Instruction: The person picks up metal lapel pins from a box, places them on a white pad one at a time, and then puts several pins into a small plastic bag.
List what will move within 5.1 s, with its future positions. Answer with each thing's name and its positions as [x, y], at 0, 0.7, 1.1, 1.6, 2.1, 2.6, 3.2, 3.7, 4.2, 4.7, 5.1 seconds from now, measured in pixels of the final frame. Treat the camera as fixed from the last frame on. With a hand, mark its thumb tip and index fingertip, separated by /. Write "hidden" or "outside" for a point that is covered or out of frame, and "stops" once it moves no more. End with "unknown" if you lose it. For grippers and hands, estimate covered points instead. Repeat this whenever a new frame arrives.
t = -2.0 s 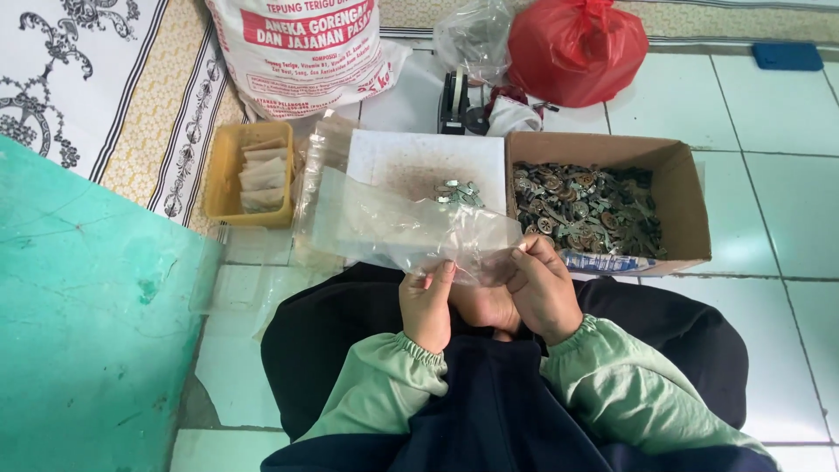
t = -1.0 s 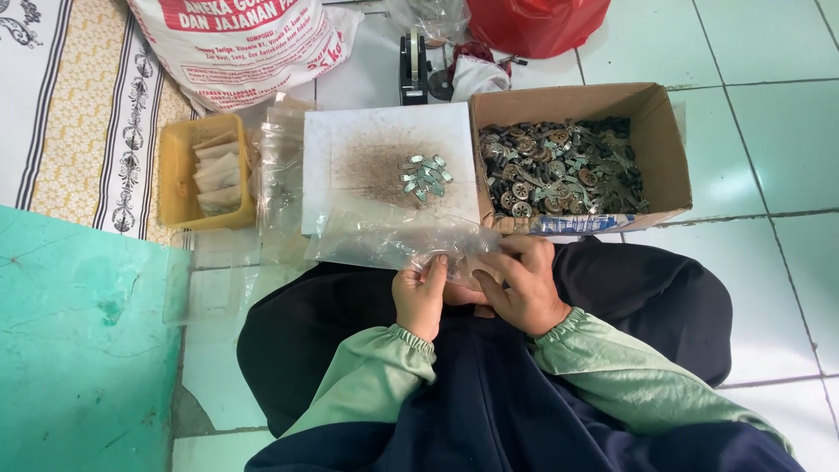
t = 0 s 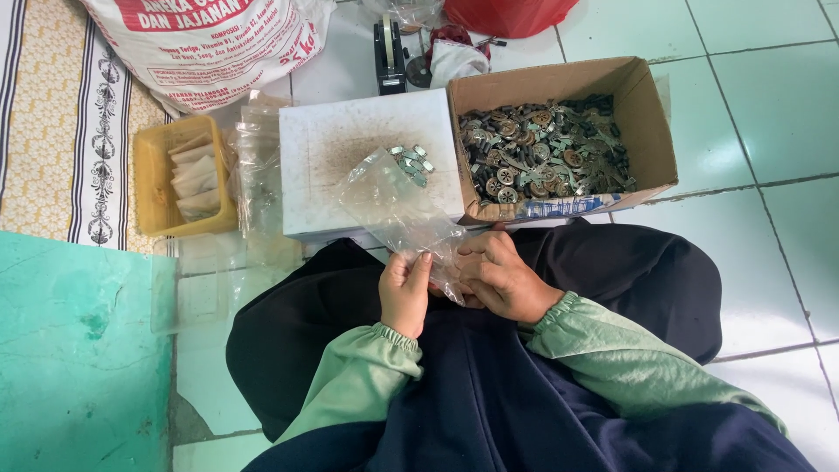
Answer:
clear plastic bag: [404, 220] [397, 214] [411, 227] [450, 245] [422, 242] [393, 239] [387, 234] [406, 236] [430, 244] [411, 238] [415, 235]
left hand: [430, 253]/[427, 271] [428, 250]/[423, 264] [442, 261]/[428, 279] [460, 290]/[444, 258] [429, 285]/[407, 248] [409, 281]/[385, 246] [411, 283]/[382, 247] [435, 290]/[406, 250] [395, 227]/[383, 205] [352, 220]/[353, 230] [338, 227]/[351, 223]
right hand: [462, 275]/[457, 275] [456, 277]/[454, 276] [478, 269]/[475, 269] [492, 251]/[491, 249] [552, 199]/[550, 197] [522, 210]/[519, 200] [528, 211]/[530, 205] [460, 269]/[453, 261] [467, 303]/[467, 305] [488, 255]/[490, 257] [497, 237]/[501, 245]

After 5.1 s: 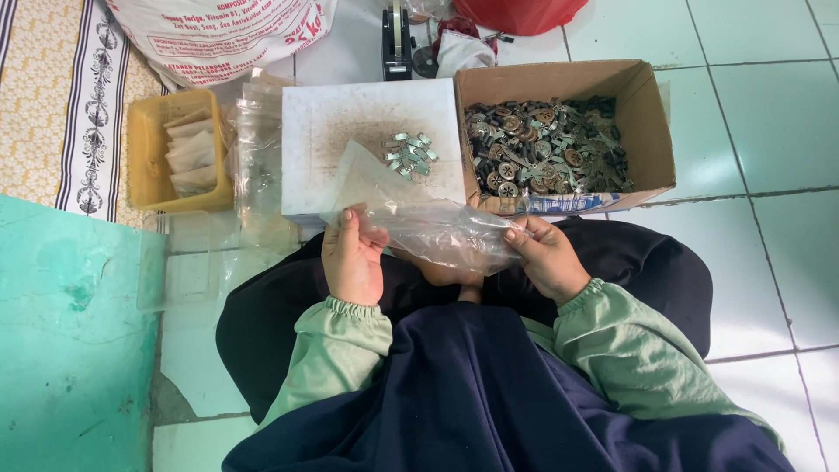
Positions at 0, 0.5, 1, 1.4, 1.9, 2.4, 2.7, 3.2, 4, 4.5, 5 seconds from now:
clear plastic bag: [422, 223] [410, 244] [389, 241] [390, 240] [424, 227] [430, 227] [436, 227] [392, 225] [377, 221] [389, 226] [387, 239]
left hand: [347, 210]/[359, 208] [387, 243]/[396, 239] [389, 261]/[412, 236] [416, 264]/[407, 233] [449, 276]/[441, 255] [451, 278]/[440, 258] [451, 281]/[436, 259] [413, 261]/[392, 240] [401, 261]/[375, 239] [405, 259]/[379, 237] [333, 223]/[332, 227]
right hand: [503, 229]/[506, 237] [483, 261]/[483, 268] [469, 291]/[464, 292] [463, 306]/[462, 286] [448, 266]/[457, 262] [459, 257]/[456, 259] [471, 250]/[466, 253] [543, 201]/[540, 198] [543, 206]/[545, 208] [471, 247]/[457, 247] [455, 272]/[456, 270]

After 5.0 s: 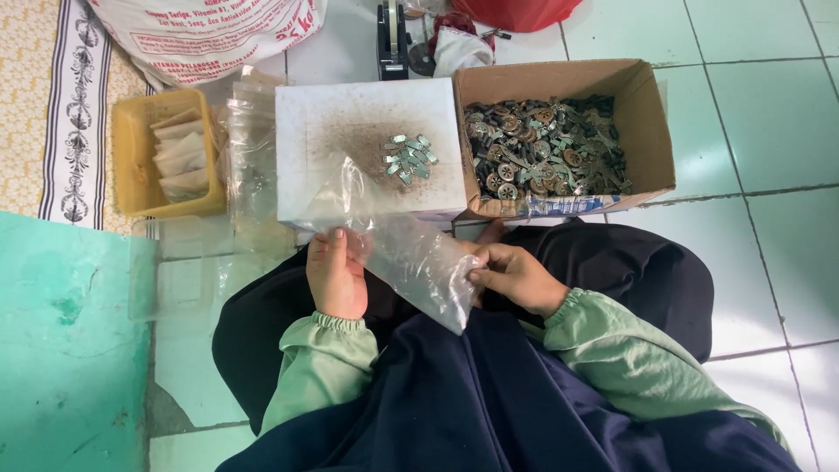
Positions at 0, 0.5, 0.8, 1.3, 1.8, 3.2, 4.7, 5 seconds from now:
clear plastic bag: [393, 245] [389, 263] [397, 252] [389, 245] [380, 243] [391, 245] [411, 237] [408, 232]
small metal lapel pin: hidden hidden hidden hidden hidden [444, 166] [402, 223] hidden
left hand: [338, 229]/[336, 233] [441, 298]/[421, 283] [416, 283]/[413, 271] [391, 268]/[401, 257] [383, 264]/[394, 243] [365, 253]/[378, 210] [389, 229]/[407, 201] [387, 229]/[403, 199]
right hand: [463, 279]/[464, 276] [442, 279]/[450, 277] [426, 280]/[440, 274] [443, 205]/[443, 199] [437, 191]/[435, 187] [446, 176]/[441, 158] [417, 223]/[409, 220] [422, 213]/[414, 206]

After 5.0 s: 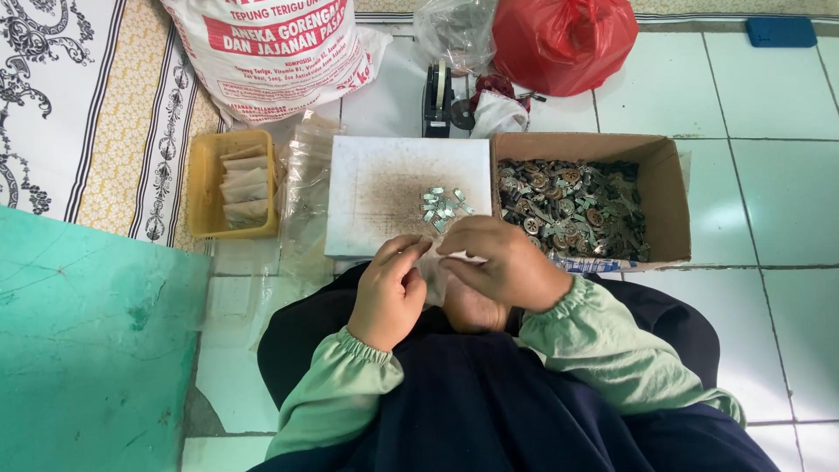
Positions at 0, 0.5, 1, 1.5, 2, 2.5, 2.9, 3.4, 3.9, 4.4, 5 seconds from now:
clear plastic bag: [431, 275] [420, 295] [421, 292] [420, 293] [422, 294] [399, 288] [396, 284] [401, 283] [416, 293] [391, 290] [390, 287]
left hand: [412, 270]/[429, 244] [397, 288]/[415, 259] [399, 288]/[418, 259] [400, 285]/[417, 257] [403, 276]/[423, 254] [376, 280]/[393, 252] [373, 279]/[390, 250] [380, 278]/[397, 248] [393, 279]/[413, 255] [367, 281]/[386, 251] [367, 282]/[384, 252]
right hand: [446, 259]/[440, 254] [476, 214]/[465, 198] [474, 216]/[467, 204] [470, 221]/[470, 219] [426, 276]/[415, 271] [456, 214]/[457, 204] [441, 216]/[444, 201] [446, 210]/[449, 207] [413, 273]/[413, 260] [459, 210]/[460, 201] [455, 207]/[455, 201]

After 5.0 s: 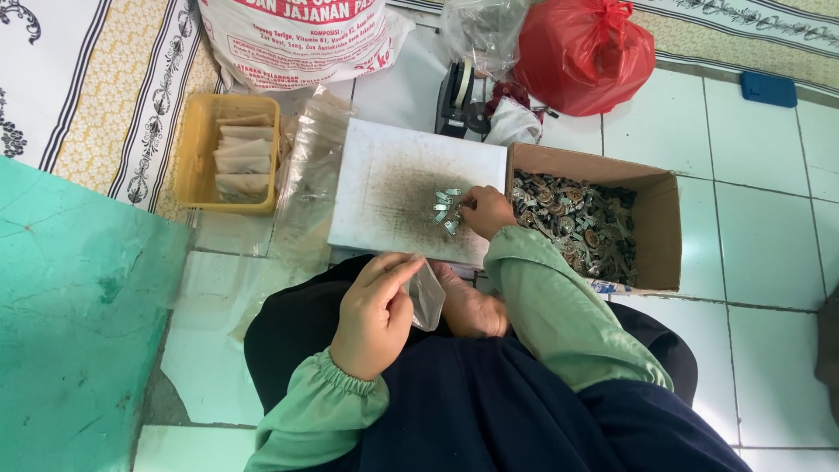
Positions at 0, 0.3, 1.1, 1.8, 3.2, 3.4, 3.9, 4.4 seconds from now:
clear plastic bag: [426, 295] [426, 296] [450, 301] [444, 311] [442, 305] [446, 301] [446, 302] [437, 302]
small metal lapel pin: hidden hidden hidden [472, 220] [470, 226] [475, 261] hidden hidden
left hand: [401, 285]/[426, 257] [401, 286]/[427, 258] [424, 292]/[451, 264] [420, 302]/[446, 275] [418, 294]/[445, 267] [424, 291]/[447, 266] [423, 292]/[448, 265] [408, 291]/[436, 261]
right hand: [465, 208]/[465, 202] [464, 209]/[460, 204] [484, 213]/[483, 205] [482, 221]/[479, 214] [477, 229]/[475, 225] [474, 264]/[480, 261] [481, 266]/[477, 254] [477, 229]/[468, 210]

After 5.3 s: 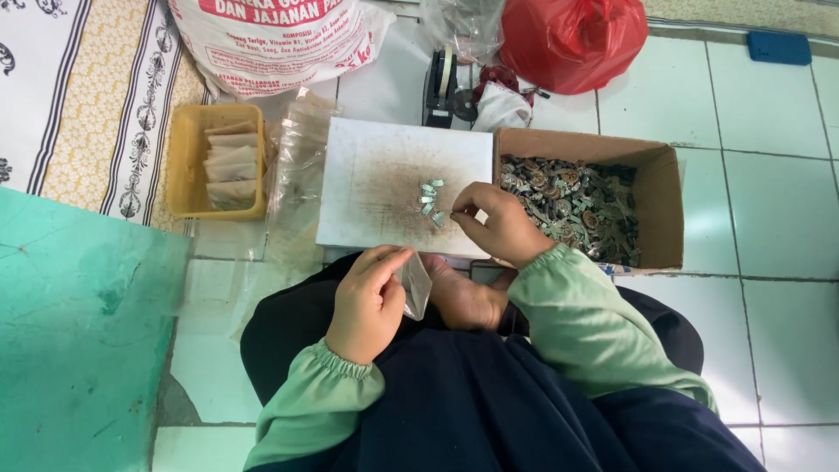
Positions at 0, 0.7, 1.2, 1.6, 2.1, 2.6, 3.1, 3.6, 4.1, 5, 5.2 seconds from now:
clear plastic bag: [414, 285] [427, 280] [392, 284] [390, 274] [399, 271] [429, 291] [397, 288] [378, 286] [379, 286] [418, 285] [425, 284]
small metal lapel pin: hidden hidden hidden hidden hidden hidden hidden hidden [429, 200] [460, 193] [463, 196]
left hand: [391, 277]/[412, 248] [403, 271]/[427, 246] [367, 276]/[390, 244] [369, 267]/[389, 237] [379, 264]/[399, 233] [409, 269]/[430, 249] [373, 283]/[394, 250] [359, 284]/[375, 251] [360, 284]/[377, 253] [397, 280]/[419, 250] [405, 279]/[426, 250]
right hand: [460, 217]/[453, 210] [465, 248]/[437, 256] [449, 193]/[442, 187] [433, 193]/[430, 186] [434, 196]/[433, 188] [432, 279]/[429, 277] [445, 206]/[440, 195] [432, 203]/[434, 197] [437, 202]/[424, 195] [466, 202]/[460, 188] [468, 199]/[465, 190]

